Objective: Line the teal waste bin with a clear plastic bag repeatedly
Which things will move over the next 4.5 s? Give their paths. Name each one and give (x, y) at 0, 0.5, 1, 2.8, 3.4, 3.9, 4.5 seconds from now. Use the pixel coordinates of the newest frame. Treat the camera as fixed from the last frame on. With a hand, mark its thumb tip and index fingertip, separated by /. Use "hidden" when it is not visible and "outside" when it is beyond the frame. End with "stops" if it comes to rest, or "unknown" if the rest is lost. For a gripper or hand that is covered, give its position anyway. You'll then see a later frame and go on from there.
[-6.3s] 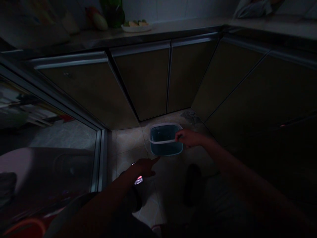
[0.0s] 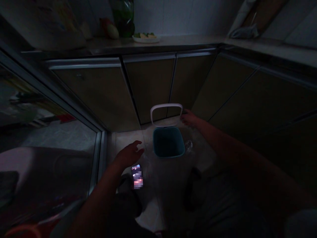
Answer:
white hinged bin rim: (166, 115) (170, 131) (169, 142) (169, 142) (169, 142) (169, 141) (166, 125)
left hand: (144, 149)/(142, 143) (144, 154)/(144, 148) (150, 155)/(150, 156) (149, 122)/(144, 125) (147, 152)/(145, 148) (147, 151)/(146, 147) (146, 149)/(147, 152)
right hand: (181, 117)/(183, 111) (185, 133)/(182, 127) (194, 151)/(190, 150) (184, 126)/(191, 133) (177, 161)/(176, 161) (176, 159)/(175, 160) (177, 123)/(174, 126)

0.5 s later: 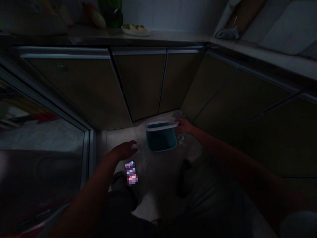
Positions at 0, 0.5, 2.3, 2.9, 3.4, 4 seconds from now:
white hinged bin rim: (162, 126) (162, 136) (162, 136) (161, 136) (161, 136) (159, 120)
left hand: (137, 149)/(136, 143) (143, 150)/(143, 151) (141, 117)/(136, 121) (140, 148)/(138, 144) (140, 147)/(138, 143) (138, 144)/(140, 147)
right hand: (176, 127)/(173, 122) (184, 144)/(181, 143) (175, 119)/(181, 126) (169, 154)/(168, 154) (169, 152)/(168, 153) (168, 117)/(166, 120)

